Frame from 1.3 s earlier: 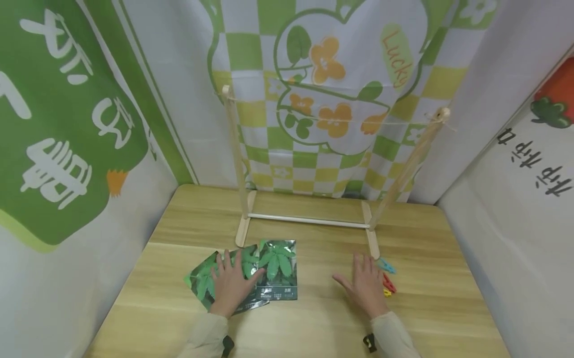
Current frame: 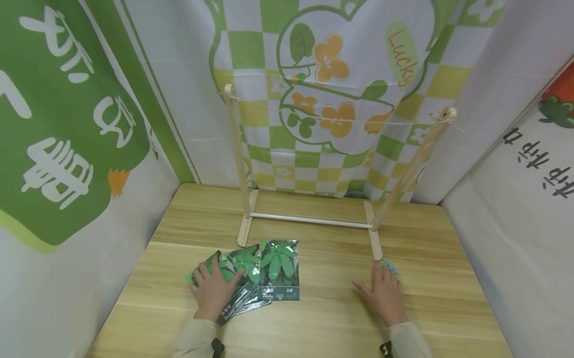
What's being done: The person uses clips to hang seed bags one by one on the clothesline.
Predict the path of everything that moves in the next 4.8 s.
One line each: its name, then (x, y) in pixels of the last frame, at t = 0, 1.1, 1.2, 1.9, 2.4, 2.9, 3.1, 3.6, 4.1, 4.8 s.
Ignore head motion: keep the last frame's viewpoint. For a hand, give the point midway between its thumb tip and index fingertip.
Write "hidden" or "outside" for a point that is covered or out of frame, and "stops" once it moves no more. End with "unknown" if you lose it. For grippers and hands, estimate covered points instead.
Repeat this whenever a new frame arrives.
green seed bag: (212, 278) (221, 285) (221, 285) (223, 286) (222, 286) (219, 284) stops
left hand: (223, 261) (206, 266) (205, 266) (201, 268) (201, 270) (200, 270) (199, 269) (199, 268) (194, 268) (191, 264)
right hand: (355, 267) (363, 278) (361, 279) (362, 287) (364, 290) (366, 293) (367, 293) (368, 292) (365, 292) (364, 290)

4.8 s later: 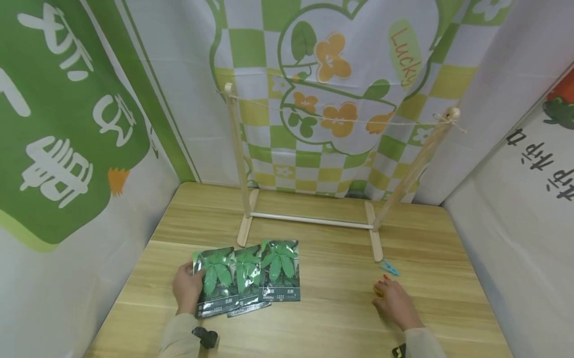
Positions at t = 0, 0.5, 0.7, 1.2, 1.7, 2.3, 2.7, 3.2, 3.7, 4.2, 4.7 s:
green seed bag: (216, 281) (214, 281) (211, 279) (210, 275) (209, 272) (210, 262) (212, 255) (215, 246) (221, 235) (224, 226) (229, 216)
yellow clip: (378, 291) (377, 288) (377, 287) (376, 282) (377, 275) (375, 265) (374, 256) (372, 245) (369, 231) (368, 218) (369, 204)
left hand: (191, 263) (192, 264) (189, 263) (186, 260) (185, 256) (186, 245) (189, 238) (193, 229) (196, 218) (199, 209) (204, 199)
right hand: (364, 291) (362, 286) (361, 284) (361, 277) (362, 272) (361, 261) (359, 253) (358, 243) (357, 230) (356, 218) (358, 204)

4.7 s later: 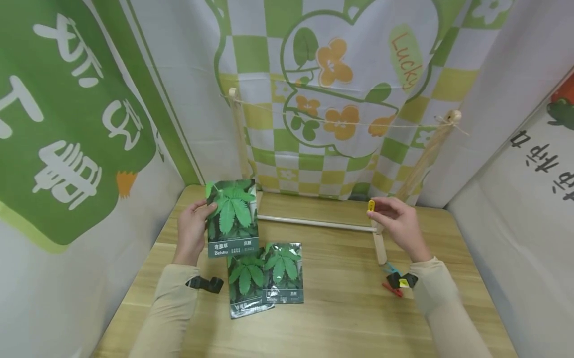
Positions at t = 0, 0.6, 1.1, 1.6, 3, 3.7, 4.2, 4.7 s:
green seed bag: (232, 218) (237, 204) (240, 194) (246, 185) (261, 165) (268, 159) (272, 157) (272, 154)
yellow clip: (371, 206) (368, 189) (365, 170) (359, 153) (319, 110) (286, 106) (277, 113) (275, 116)
left hand: (208, 201) (213, 187) (216, 178) (222, 169) (237, 150) (243, 143) (247, 141) (248, 142)
right hand: (360, 206) (358, 188) (357, 170) (352, 152) (312, 106) (277, 98) (268, 104) (267, 108)

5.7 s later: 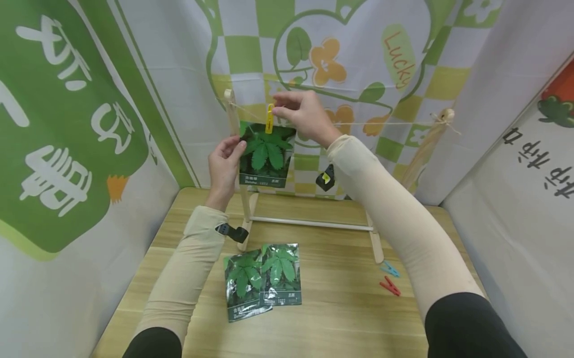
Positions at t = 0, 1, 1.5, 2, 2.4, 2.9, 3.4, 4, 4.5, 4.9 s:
left hand: (238, 140) (229, 147) (228, 158) (226, 173) (226, 183) (226, 196) (227, 211) (227, 223) (226, 236) (225, 244)
right hand: (265, 106) (293, 117) (311, 137) (326, 161) (333, 175) (340, 192) (348, 209) (356, 226) (363, 240) (367, 248)

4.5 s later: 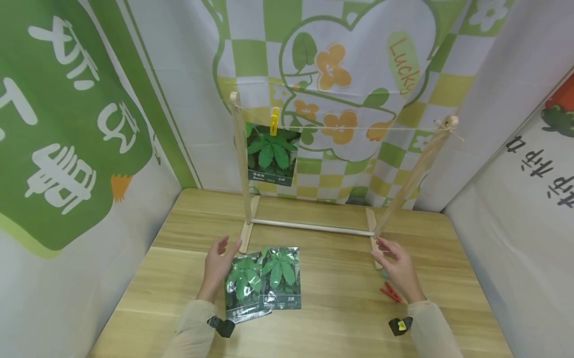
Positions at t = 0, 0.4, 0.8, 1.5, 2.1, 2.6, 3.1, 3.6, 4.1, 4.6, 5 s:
red clip: (391, 292) (391, 292) (391, 292) (391, 286) (390, 285) (390, 286) (390, 286) (389, 285) (387, 284) (388, 285) (387, 276)
left hand: (227, 237) (226, 246) (225, 253) (229, 261) (233, 265) (228, 263) (228, 260) (225, 261) (226, 259) (224, 260) (216, 257)
right hand: (364, 244) (368, 253) (369, 263) (371, 278) (370, 280) (371, 281) (371, 283) (369, 283) (369, 283) (370, 282) (368, 272)

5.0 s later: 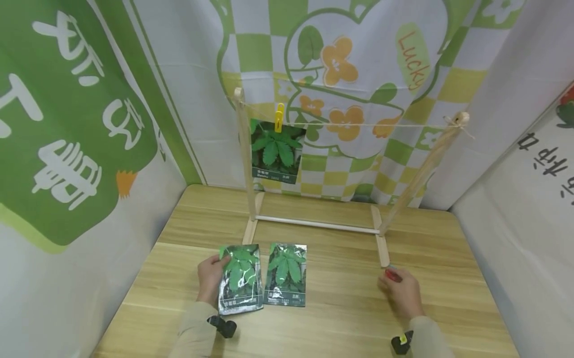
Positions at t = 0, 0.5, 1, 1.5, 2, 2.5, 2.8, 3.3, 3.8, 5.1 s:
green seed bag: (240, 279) (238, 272) (240, 265) (243, 260) (246, 251) (243, 240) (244, 232) (255, 216) (266, 204) (297, 184)
red clip: (393, 275) (395, 260) (398, 252) (395, 240) (395, 230) (395, 213) (395, 204) (393, 194) (393, 180) (384, 137)
left hand: (221, 253) (214, 247) (216, 242) (219, 236) (222, 228) (220, 219) (221, 210) (232, 193) (243, 181) (275, 161)
right hand: (373, 270) (376, 254) (377, 246) (374, 235) (375, 226) (378, 213) (379, 204) (380, 191) (382, 176) (376, 129)

